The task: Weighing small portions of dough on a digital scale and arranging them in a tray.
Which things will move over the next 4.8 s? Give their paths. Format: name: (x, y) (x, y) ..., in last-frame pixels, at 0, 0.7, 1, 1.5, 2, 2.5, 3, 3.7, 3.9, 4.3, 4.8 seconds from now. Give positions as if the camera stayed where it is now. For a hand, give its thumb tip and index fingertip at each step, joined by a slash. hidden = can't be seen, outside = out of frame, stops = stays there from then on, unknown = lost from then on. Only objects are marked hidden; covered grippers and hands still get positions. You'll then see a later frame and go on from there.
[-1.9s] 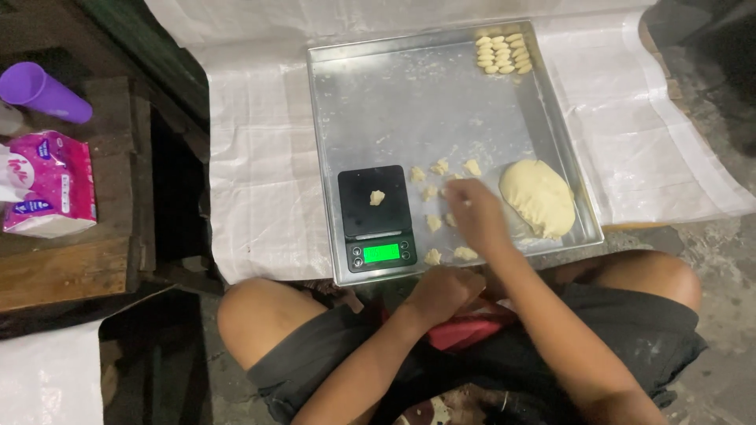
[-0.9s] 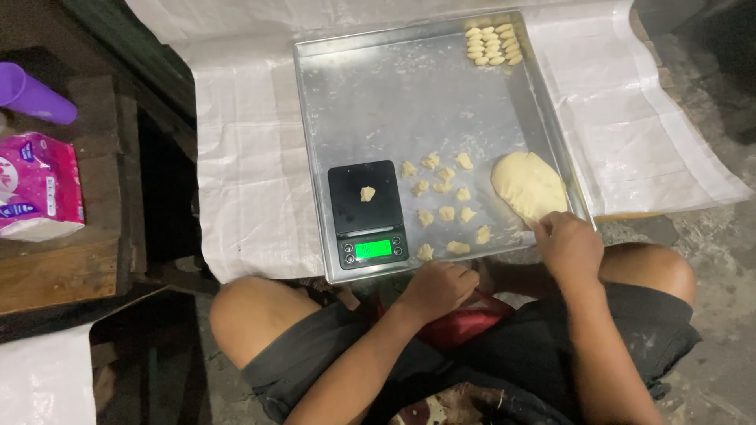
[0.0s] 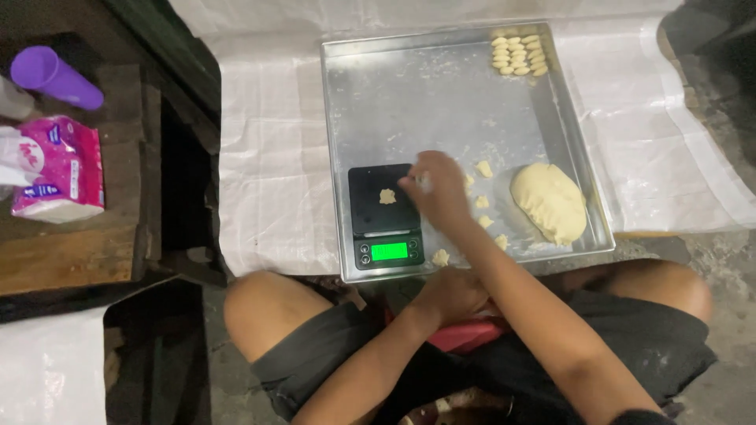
small rounded dough piece: (387, 196) (387, 196) (387, 196) (440, 218) (433, 196) (427, 175) (422, 155) stops
small elongated dough piece: hidden hidden hidden hidden hidden hidden hidden hidden (453, 196) (399, 215) (399, 215)
left hand: (493, 296)/(480, 294) (482, 278)/(471, 283) (392, 199)/(371, 183) (441, 227)/(439, 215) (429, 154)/(428, 153) (416, 157)/(416, 161) (507, 278)/(505, 265) (489, 300)/(491, 267) (507, 316)/(514, 308) (503, 332)/(492, 333) (490, 327)/(478, 328)
right hand: (403, 182)/(415, 176) (585, 220)/(581, 229) (564, 211)/(575, 210) (561, 212)/(577, 209) (564, 214)/(576, 210) (570, 231)/(572, 228) (556, 240)/(566, 234) (506, 222)/(507, 199) (459, 206)/(457, 194) (424, 190)/(422, 182) (546, 238)/(568, 234)

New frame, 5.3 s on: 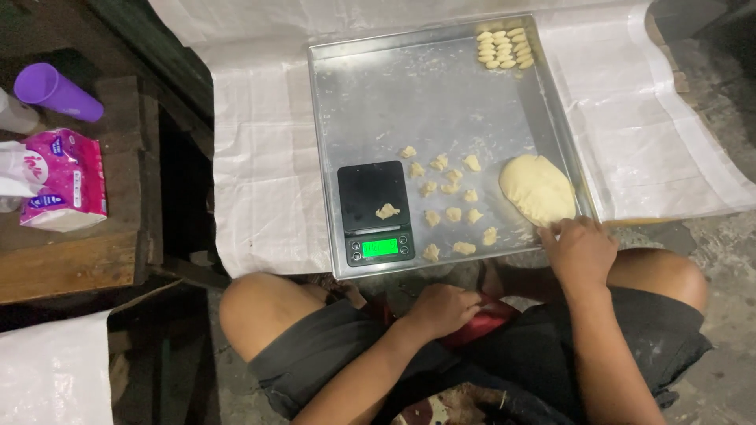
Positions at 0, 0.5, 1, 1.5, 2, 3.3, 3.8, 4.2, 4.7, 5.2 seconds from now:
small elongated dough piece: (387, 211) (387, 211) (429, 157) (431, 148) stops
left hand: (479, 307)/(471, 309) (392, 218)/(378, 198) (428, 163)/(426, 146) (425, 149)/(424, 148) (457, 268)/(440, 265) (341, 208)/(337, 218) (331, 205)/(331, 220) (333, 202)/(334, 215) (331, 201)/(333, 210) (334, 198)/(334, 206)
right hand: (542, 229)/(559, 235) (545, 218)/(554, 215) (543, 215)/(557, 209) (535, 229)/(559, 218) (542, 228)/(550, 219) (398, 204)/(405, 202) (494, 200)/(500, 197) (534, 222)/(542, 210) (535, 221)/(542, 216) (424, 198)/(421, 199)

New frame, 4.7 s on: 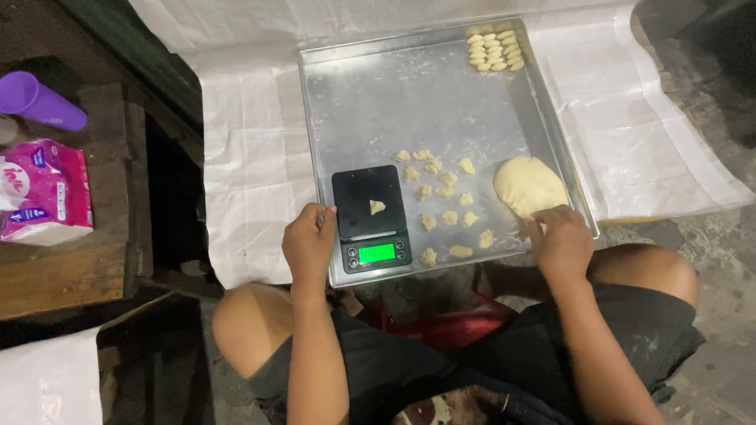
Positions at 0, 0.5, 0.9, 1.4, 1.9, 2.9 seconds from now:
small triangular dough piece: (377, 207) (377, 207) (377, 207) (377, 207) (377, 207) (453, 145)
left hand: (327, 210)/(329, 219) (330, 207)/(330, 215) (327, 206)/(329, 214) (331, 205)/(332, 213) (365, 204)/(360, 201) (450, 154)/(446, 150)
right hand: (532, 223)/(538, 218) (421, 205)/(417, 205) (422, 188)/(425, 193) unknown

